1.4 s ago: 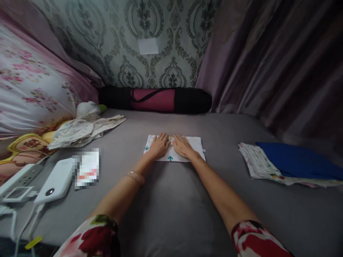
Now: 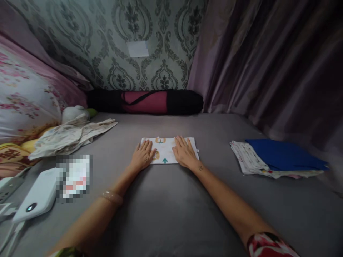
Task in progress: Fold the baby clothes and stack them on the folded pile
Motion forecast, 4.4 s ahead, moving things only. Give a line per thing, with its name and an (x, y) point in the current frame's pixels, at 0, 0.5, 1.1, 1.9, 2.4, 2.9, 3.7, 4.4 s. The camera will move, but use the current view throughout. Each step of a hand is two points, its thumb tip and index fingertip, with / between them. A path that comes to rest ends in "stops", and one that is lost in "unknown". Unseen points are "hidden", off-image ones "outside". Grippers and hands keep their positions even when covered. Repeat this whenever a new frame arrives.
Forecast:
white lion-print baby garment: (168, 151) (168, 150) (169, 150) (175, 122) (173, 151) stops
left hand: (156, 149)/(153, 141) (154, 148)/(151, 141) (150, 141)/(151, 139) (147, 124)/(148, 122) (147, 157)/(156, 153) (171, 147)/(168, 140) (156, 144)/(153, 139) (149, 145)/(149, 139)
right hand: (172, 148)/(173, 139) (184, 147)/(185, 139) (183, 140)/(181, 138) (199, 126)/(195, 123) (198, 157)/(191, 157) (175, 148)/(174, 140) (189, 145)/(191, 138) (170, 147)/(171, 140)

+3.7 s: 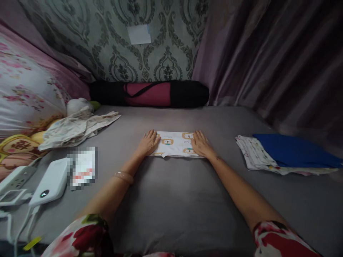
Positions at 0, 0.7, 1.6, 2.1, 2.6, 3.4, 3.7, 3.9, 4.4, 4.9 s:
white lion-print baby garment: (176, 144) (177, 144) (177, 144) (174, 144) (177, 145) (175, 144) (173, 146) (173, 146) (180, 142) (259, 136)
left hand: (160, 138)/(157, 132) (152, 138)/(152, 132) (142, 137)/(145, 132) (156, 137)/(155, 131) (168, 142)/(166, 134) (150, 142)/(147, 146) (155, 143)/(149, 145) (159, 142)/(152, 144) (170, 126)/(160, 129) (241, 121)/(233, 123)
right hand: (192, 139)/(195, 132) (173, 141)/(174, 134) (145, 140)/(146, 133) (173, 140)/(174, 133) (185, 139)/(186, 133) (202, 144)/(203, 145) (201, 145)/(203, 143) (201, 146)/(201, 144) (204, 145)/(205, 144) (302, 137)/(301, 136)

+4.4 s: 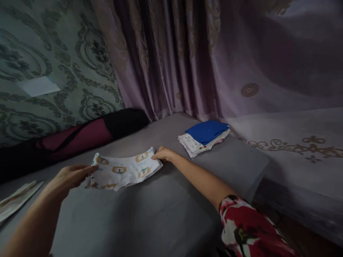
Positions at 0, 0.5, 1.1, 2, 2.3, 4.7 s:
white lion-print baby garment: (125, 171) (180, 131) (211, 120) (205, 131) (202, 133) hidden
pale pink long-sleeved baby shirt: (16, 198) (16, 198) (16, 198) (16, 198) (16, 198) outside
left hand: (101, 164)/(95, 171) (159, 129)/(157, 133) (195, 123)/(192, 126) (191, 141)/(189, 143) (177, 149)/(176, 150) outside
right hand: (152, 160)/(154, 158) (200, 122)/(200, 121) (224, 110)/(225, 113) (221, 121)/(222, 122) (208, 120)/(210, 119) (115, 180)/(115, 183)

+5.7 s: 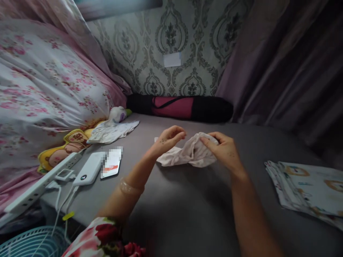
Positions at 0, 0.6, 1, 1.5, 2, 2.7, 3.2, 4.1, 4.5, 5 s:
pale pink long-sleeved baby shirt: (190, 152) (214, 156) (221, 165) (222, 165) (202, 146) (204, 145) (207, 135) (198, 142) (200, 130) (192, 136)
left hand: (186, 133)/(185, 135) (192, 155)/(190, 149) (199, 156)/(197, 153) (198, 150)/(193, 150) (177, 115)/(174, 123) (171, 108)/(166, 107) (177, 96)/(175, 101) (170, 99)/(169, 104) (174, 96)/(172, 101) (142, 108)/(147, 101)
right hand: (202, 138)/(203, 139) (225, 135)/(226, 136) (237, 147)/(237, 144) (238, 154)/(236, 147) (227, 125)/(224, 125) (254, 106)/(248, 110) (240, 99)/(239, 103) (240, 108)/(235, 111) (238, 94)/(236, 98) (269, 120)/(262, 110)

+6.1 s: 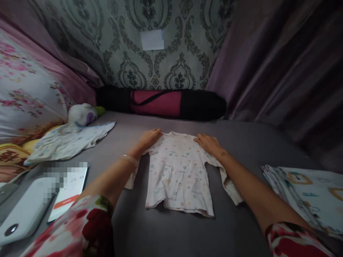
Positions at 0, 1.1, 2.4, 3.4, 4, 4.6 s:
pale pink long-sleeved baby shirt: (178, 171) (179, 172) (177, 163) (175, 164) (175, 165) (179, 166)
left hand: (162, 134)/(160, 135) (172, 137)/(171, 132) (204, 148)/(207, 144) (211, 153)/(207, 144) (210, 153)/(207, 144) unknown
right hand: (196, 139)/(198, 139) (187, 138)/(187, 133) (237, 172)/(238, 173) (250, 163)/(245, 162) (229, 157)/(232, 151) (206, 145)/(204, 141)

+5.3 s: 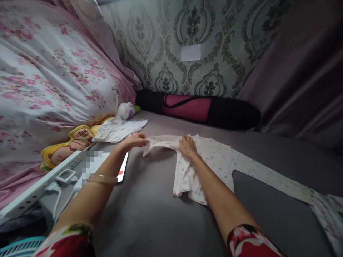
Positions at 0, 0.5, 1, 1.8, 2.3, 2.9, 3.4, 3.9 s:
left hand: (150, 143)/(146, 143) (143, 135)/(144, 133) (151, 133)/(152, 131) (175, 156)/(171, 157) (178, 198)/(177, 188) (171, 182)/(174, 180) (163, 185)/(167, 187) (169, 170)/(165, 175)
right hand: (181, 141)/(181, 138) (177, 141)/(181, 136) (178, 140)/(183, 135) (238, 168)/(232, 169) (235, 224)/(231, 214) (248, 217)/(234, 210) (247, 224)/(234, 220) (249, 201)/(241, 201)

